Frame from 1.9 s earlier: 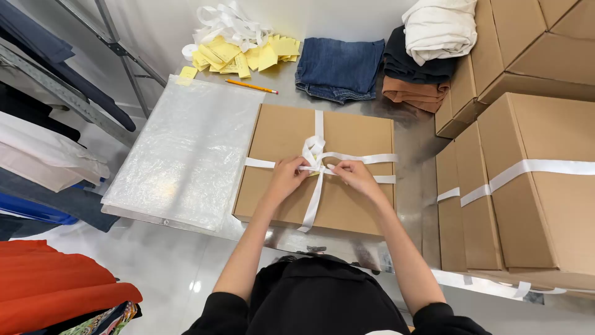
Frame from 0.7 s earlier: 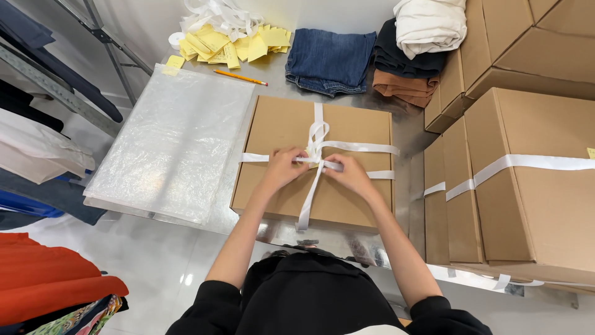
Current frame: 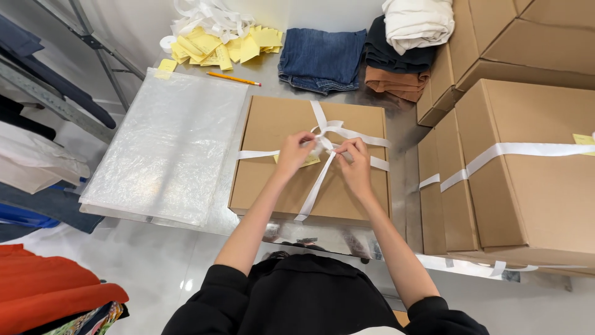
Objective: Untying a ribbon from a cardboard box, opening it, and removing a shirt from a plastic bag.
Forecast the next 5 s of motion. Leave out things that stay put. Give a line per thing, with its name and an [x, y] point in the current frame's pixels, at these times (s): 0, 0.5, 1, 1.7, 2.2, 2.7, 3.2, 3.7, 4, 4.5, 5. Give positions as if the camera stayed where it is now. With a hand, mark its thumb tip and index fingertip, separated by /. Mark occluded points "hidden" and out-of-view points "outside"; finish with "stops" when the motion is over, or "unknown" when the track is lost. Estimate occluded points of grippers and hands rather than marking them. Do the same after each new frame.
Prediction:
white ribbon: [325, 145] [327, 156] [323, 156] [319, 144] [311, 149] [311, 149] [311, 149] [312, 145] [315, 145] [316, 140] [294, 161]
yellow handwritten note: [305, 160] [305, 160] [305, 160] [295, 157] [297, 156] [264, 124] [217, 91] [211, 48] [200, 38] [199, 31] hidden
left hand: [316, 143]/[318, 138] [258, 128]/[253, 124] [283, 148]/[279, 131] [247, 131]/[233, 119] [287, 164]/[282, 162] [252, 128]/[252, 131] [210, 102]/[213, 107] [216, 68]/[213, 73] [207, 54]/[202, 60] [239, 76]/[243, 78] [278, 154]/[272, 156]
right hand: [335, 154]/[336, 153] [379, 134]/[384, 134] [363, 157]/[353, 146] [317, 155]/[317, 144] [313, 152]/[318, 152] [308, 130]/[309, 127] [271, 103]/[270, 102] [279, 78]/[279, 79] [284, 85]/[283, 86] [276, 92]/[276, 92] [314, 147]/[319, 157]

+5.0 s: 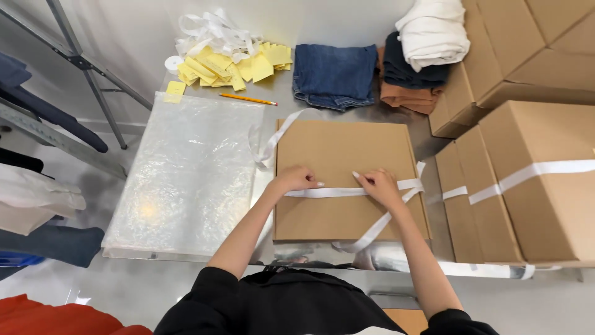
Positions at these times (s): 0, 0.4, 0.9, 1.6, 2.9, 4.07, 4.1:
brown cardboard box: [348, 181] [348, 181] [348, 181] [360, 198] [362, 159] [358, 153] [358, 152]
white ribbon: [339, 193] [357, 205] [371, 206] [377, 273] [365, 261] [370, 245] [372, 246]
left hand: [320, 186]/[311, 187] [319, 201]/[303, 217] [295, 188]/[283, 211] [309, 248]/[292, 283] [288, 194]/[292, 192] [346, 239]/[349, 237] [347, 243]/[350, 242]
right hand: [358, 177]/[362, 185] [396, 194]/[399, 206] [450, 190]/[456, 211] [449, 232]/[450, 257] [442, 205]/[433, 211] [441, 205]/[431, 204] [439, 205]/[431, 204]

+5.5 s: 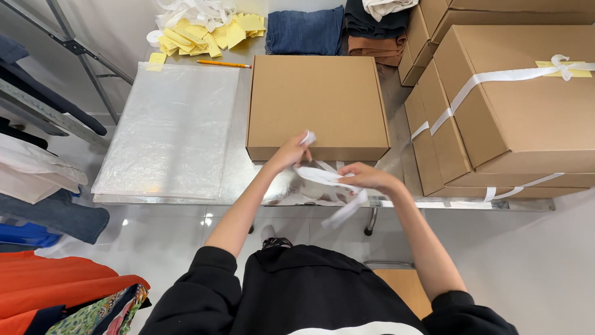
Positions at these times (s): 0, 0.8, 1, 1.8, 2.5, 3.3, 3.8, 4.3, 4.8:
white ribbon: [325, 179] [326, 150] [286, 124] [150, 55] [188, 17] outside [192, 1] stops
left hand: [308, 142]/[310, 132] [332, 155]/[329, 160] [286, 111]/[287, 116] [149, 54]/[157, 67] [182, 32]/[186, 34] outside [187, 9]/[186, 8] [183, 8]/[188, 13] [237, 96]/[240, 101]
right hand: [334, 182]/[335, 184] [338, 116]/[338, 118] [326, 128]/[324, 115] [216, 121]/[218, 121] [195, 33]/[203, 36] [204, 44]/[208, 51] [220, 30]/[222, 33] [290, 35]/[291, 35] [385, 117]/[401, 116]

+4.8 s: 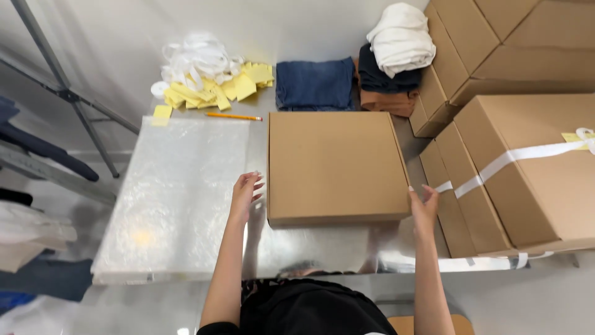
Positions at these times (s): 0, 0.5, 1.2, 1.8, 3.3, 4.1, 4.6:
brown cardboard box: [337, 167] [340, 167] [343, 169] [354, 177] [322, 173] [336, 165] [337, 171]
left hand: [257, 172]/[259, 174] [270, 199]/[271, 210] [276, 208]/[274, 220] [266, 204]/[266, 211] [318, 206]/[283, 228] [349, 198]/[322, 218] [323, 225]/[329, 229]
right hand: [410, 188]/[425, 186] [423, 196]/[418, 200] [411, 206]/[406, 216] [394, 206]/[393, 211] [431, 207]/[402, 212] [408, 210]/[386, 219] [394, 222]/[391, 225]

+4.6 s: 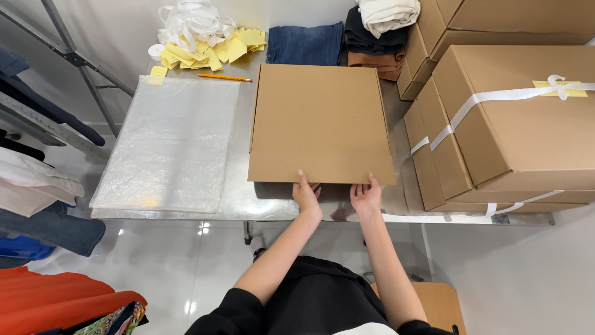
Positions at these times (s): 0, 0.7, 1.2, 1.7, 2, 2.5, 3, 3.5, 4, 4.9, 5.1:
brown cardboard box: [321, 128] [322, 114] [320, 90] stops
black and white plaid shirt: hidden [311, 115] [311, 115] [311, 115] [311, 115] [311, 115] [311, 115] [311, 115] [313, 123] [310, 97] [308, 101]
left hand: [300, 169]/[307, 177] [225, 79]/[244, 86] outside/[246, 1] [238, 24]/[245, 24] [247, 104]/[253, 104] [249, 139]/[254, 136] [209, 109]/[220, 108] [270, 107]/[280, 113] [283, 138]/[273, 127] [269, 108]/[274, 107] [277, 136]/[265, 102]
right hand: [369, 170]/[368, 177] [412, 78]/[415, 78] [406, 38]/[408, 32] [397, 41]/[397, 32] [375, 74]/[374, 66] [360, 117]/[358, 110] [365, 116]/[363, 110] [339, 124]/[341, 118] [345, 150]/[368, 139] [358, 118]/[359, 106] [343, 138]/[351, 115]

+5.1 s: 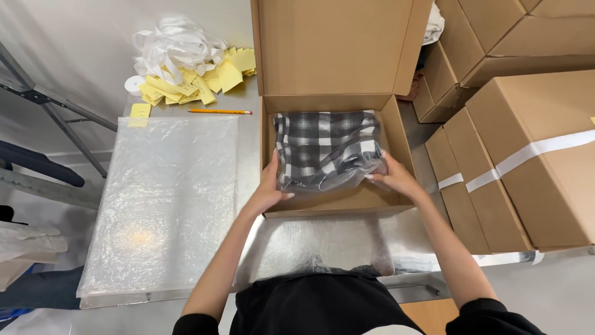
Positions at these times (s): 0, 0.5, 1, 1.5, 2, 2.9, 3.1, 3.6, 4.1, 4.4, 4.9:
clear plastic zip bag: [329, 155] [345, 162] [345, 163] [335, 162] [335, 161] [330, 163] [326, 164] [338, 159] [389, 154] [396, 152] [331, 156]
black and white plaid shirt: [327, 147] [334, 139] [337, 150] [332, 150] [333, 146] [324, 143] [323, 143] [325, 150] [352, 151] [370, 152] [472, 141]
left hand: [296, 195]/[277, 151] [286, 166]/[275, 133] [258, 145]/[274, 149] [380, 165]/[391, 149] [383, 166]/[382, 159] [290, 145]/[293, 135] [283, 148]/[289, 142] [262, 142]/[267, 154] [294, 129]/[269, 126] [288, 129]/[287, 136] [237, 125]/[231, 133]
right hand: [366, 180]/[371, 151] [400, 170]/[424, 135] [435, 149]/[425, 141] [422, 152]/[413, 151] [426, 155]/[416, 154] [330, 192]/[318, 151] [320, 195]/[311, 150] [327, 159]/[327, 146] [368, 135]/[368, 138] [397, 134]/[403, 140] [464, 132]/[484, 118]

